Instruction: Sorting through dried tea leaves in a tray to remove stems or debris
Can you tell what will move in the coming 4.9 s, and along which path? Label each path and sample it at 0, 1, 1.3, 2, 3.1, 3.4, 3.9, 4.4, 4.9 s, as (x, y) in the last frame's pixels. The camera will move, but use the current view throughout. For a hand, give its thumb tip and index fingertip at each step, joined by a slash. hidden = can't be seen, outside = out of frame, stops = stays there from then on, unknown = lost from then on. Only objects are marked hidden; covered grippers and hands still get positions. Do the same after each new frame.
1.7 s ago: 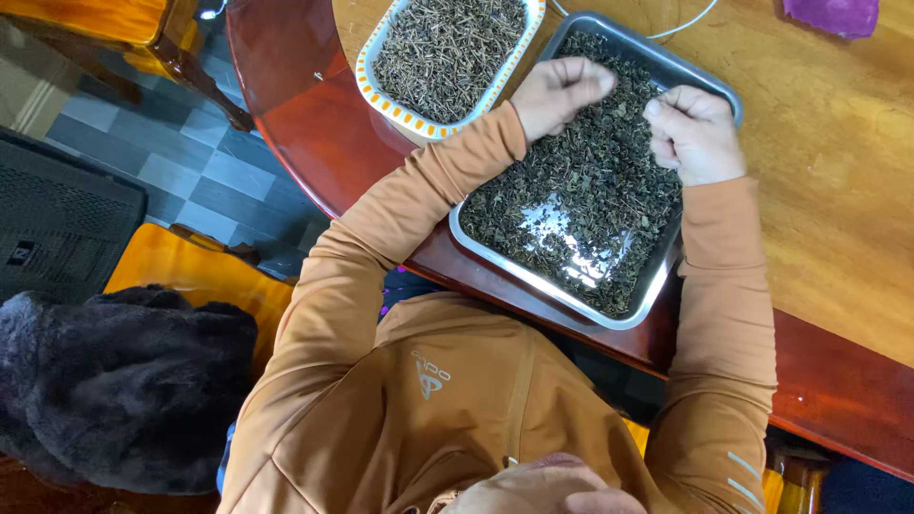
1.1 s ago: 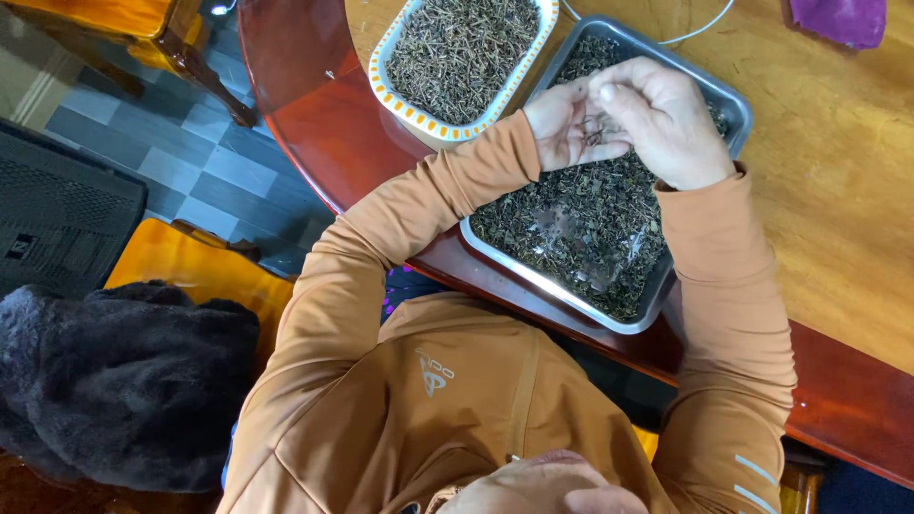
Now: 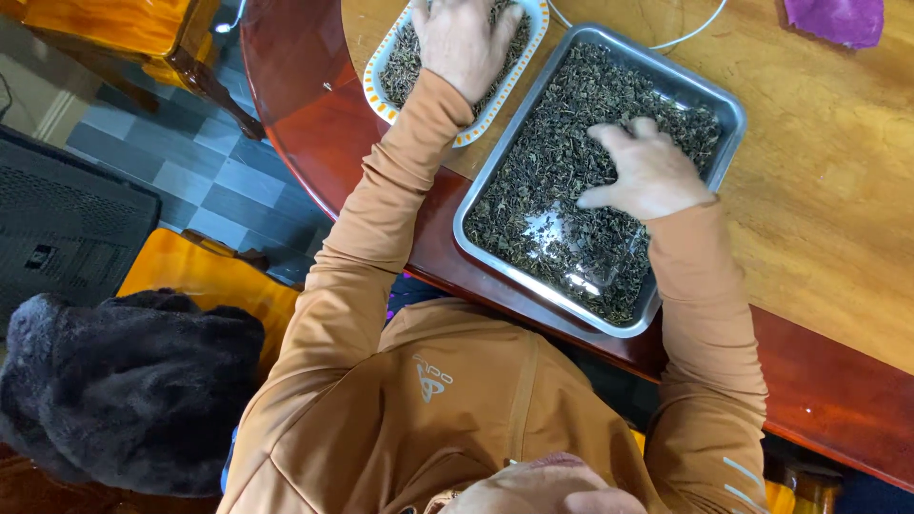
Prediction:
left hand: (520, 12)/(500, 4) (576, 157)/(577, 150) (575, 159)/(574, 159) (588, 118)/(589, 125) (596, 138)/(600, 121) (593, 133)/(588, 131) (594, 144)/(599, 129) (609, 127)/(598, 127) (599, 82)/(602, 81)
right hand: (579, 204)/(591, 131) (597, 154)/(594, 147) (611, 139)/(605, 137) (620, 143)/(621, 133) (688, 102)/(683, 112) (674, 107)/(671, 123) (688, 103)/(699, 103) (672, 101)/(665, 112) (661, 158)/(667, 147)

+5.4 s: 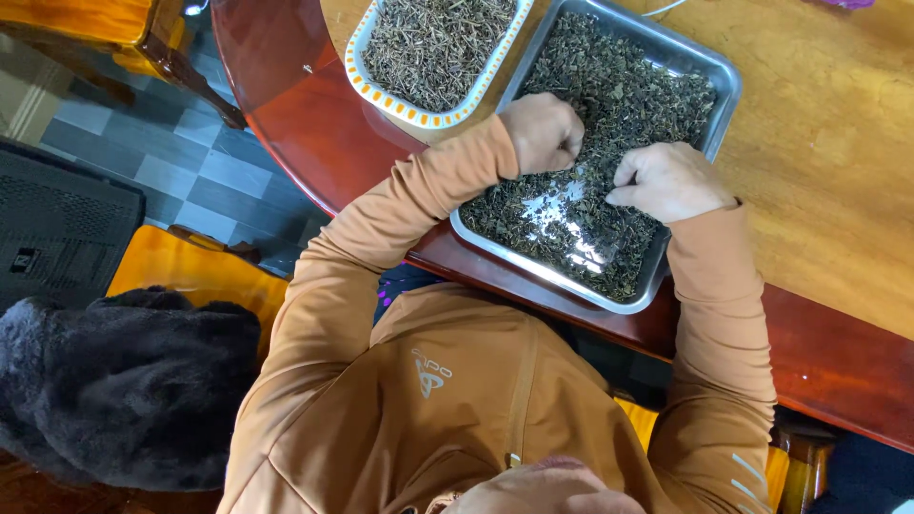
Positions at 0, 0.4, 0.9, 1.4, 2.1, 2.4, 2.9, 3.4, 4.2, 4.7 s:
left hand: (570, 160)/(573, 159) (565, 166)/(566, 163) (579, 139)/(580, 144) (590, 106)/(594, 98) (591, 154)/(581, 147) (581, 142)/(586, 151) (581, 150)/(587, 151) (587, 129)/(585, 137) (575, 152)/(579, 158) (587, 128)/(578, 127)
right hand: (610, 199)/(615, 190) (624, 159)/(622, 158) (622, 166)/(624, 164) (612, 165)/(611, 159) (670, 114)/(676, 104) (644, 124)/(653, 121) (610, 164)/(604, 154) (621, 142)/(623, 147) (629, 133)/(628, 139) (601, 152)/(600, 152)

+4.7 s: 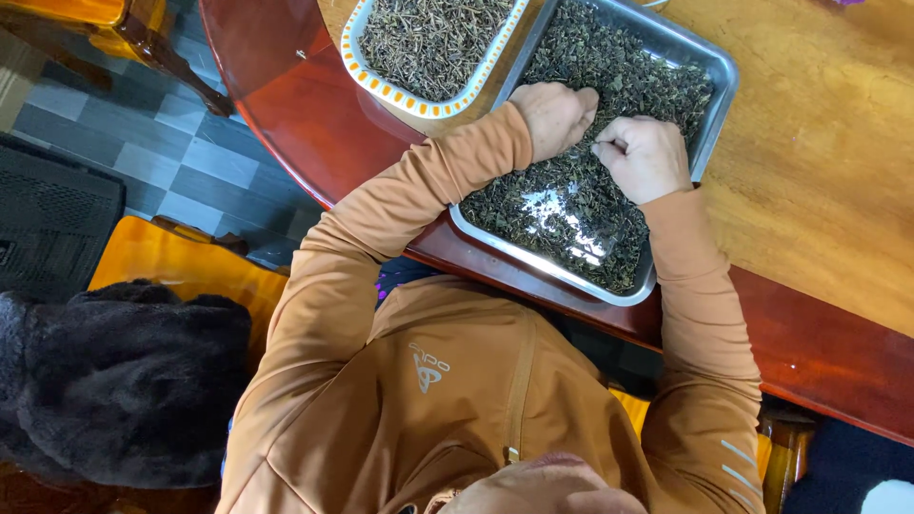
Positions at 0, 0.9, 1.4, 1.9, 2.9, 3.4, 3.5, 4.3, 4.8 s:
left hand: (586, 120)/(576, 120) (580, 150)/(584, 146) (581, 142)/(572, 141) (591, 104)/(594, 93) (612, 124)/(623, 119) (588, 67)/(599, 63) (589, 65)/(599, 64) (604, 130)/(607, 127) (569, 129)/(564, 140)
right hand: (599, 145)/(598, 145) (658, 116)/(661, 103) (659, 158)/(652, 153) (620, 155)/(623, 148) (615, 130)/(604, 146) (624, 162)/(627, 162) (615, 146)/(616, 147) (605, 140)/(605, 139) (632, 123)/(635, 128)

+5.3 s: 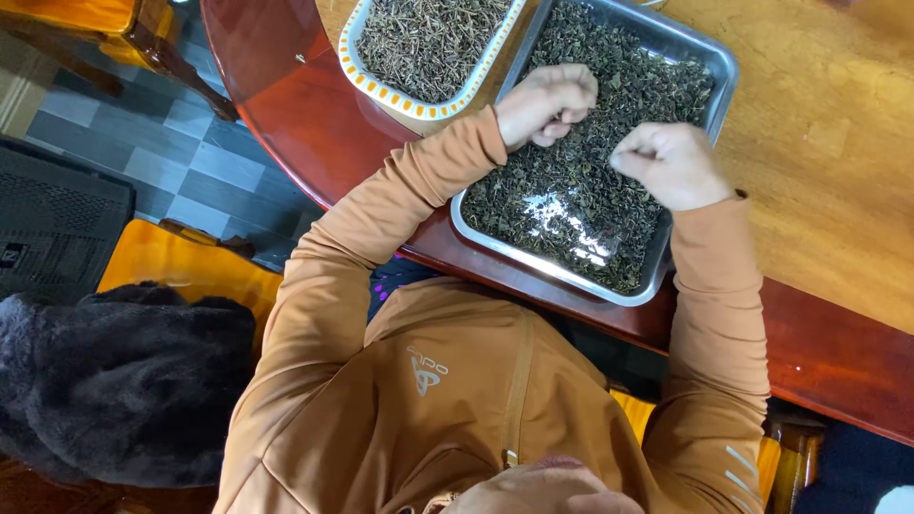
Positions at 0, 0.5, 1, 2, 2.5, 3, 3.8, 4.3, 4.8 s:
left hand: (588, 106)/(589, 103) (589, 124)/(595, 123) (562, 139)/(569, 138) (562, 147)/(560, 158) (559, 149)/(566, 139) (574, 119)/(576, 125) (575, 111)/(584, 100) (594, 109)/(590, 109) (590, 126)/(589, 120)
right hand: (615, 156)/(611, 154) (622, 163)/(620, 165) (633, 199)/(633, 192) (662, 144)/(653, 139) (614, 168)/(615, 163) (637, 139)/(646, 148) (624, 163)/(628, 165) (650, 138)/(654, 137) (599, 182)/(600, 169)

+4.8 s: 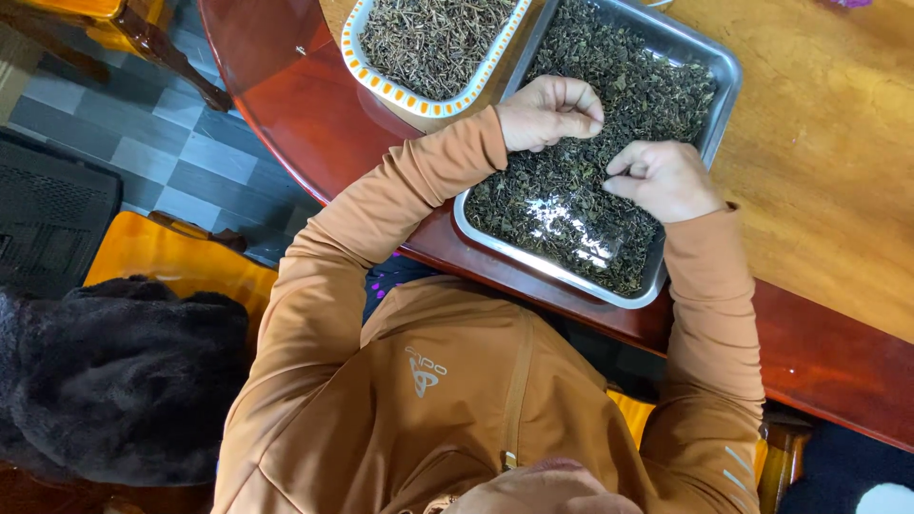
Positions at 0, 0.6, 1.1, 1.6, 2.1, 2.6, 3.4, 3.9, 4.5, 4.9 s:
left hand: (599, 128)/(599, 122) (585, 146)/(584, 146) (578, 149)/(580, 146) (582, 156)/(587, 154) (578, 161)/(581, 159) (576, 148)/(583, 143) (558, 175)/(557, 178) (602, 107)/(590, 111) (586, 141)/(582, 139) (559, 161)/(559, 154)
right hand: (606, 184)/(607, 171) (649, 150)/(650, 139) (612, 173)/(610, 161) (630, 158)/(628, 157) (616, 182)/(616, 176) (625, 153)/(614, 148) (602, 162)/(601, 159) (574, 181)/(576, 175) (607, 152)/(611, 159) (576, 190)/(576, 184)

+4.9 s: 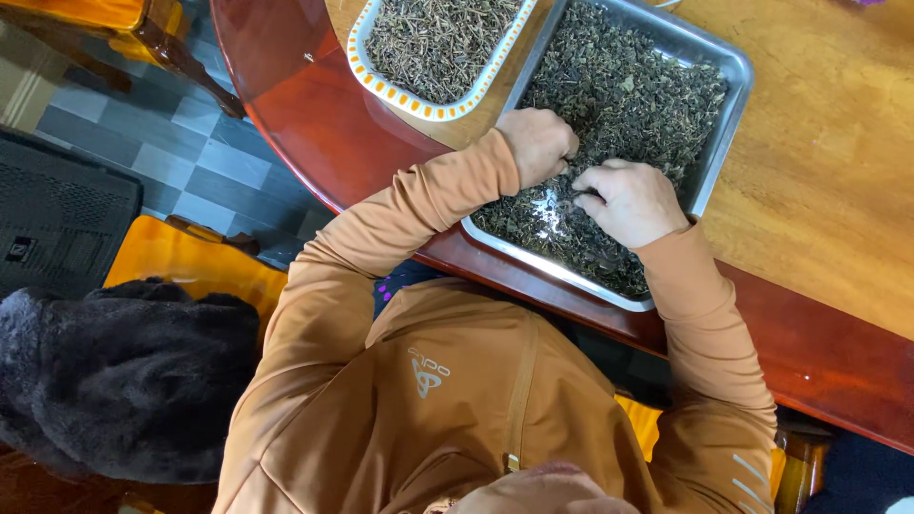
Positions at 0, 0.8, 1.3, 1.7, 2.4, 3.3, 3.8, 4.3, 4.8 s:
left hand: (566, 165)/(566, 159) (568, 162)/(563, 155) (581, 158)/(571, 156) (592, 138)/(583, 141) (596, 105)/(603, 107) (600, 179)/(609, 178) (607, 163)/(606, 160) (612, 139)/(611, 138) (614, 156)/(607, 152)
right hand: (582, 194)/(582, 189) (646, 143)/(643, 135) (694, 99)/(656, 135) (636, 158)/(638, 148) (642, 137)/(636, 151) (627, 190)/(629, 179) (621, 180)/(621, 172) (644, 147)/(639, 155) (650, 135)/(642, 151)

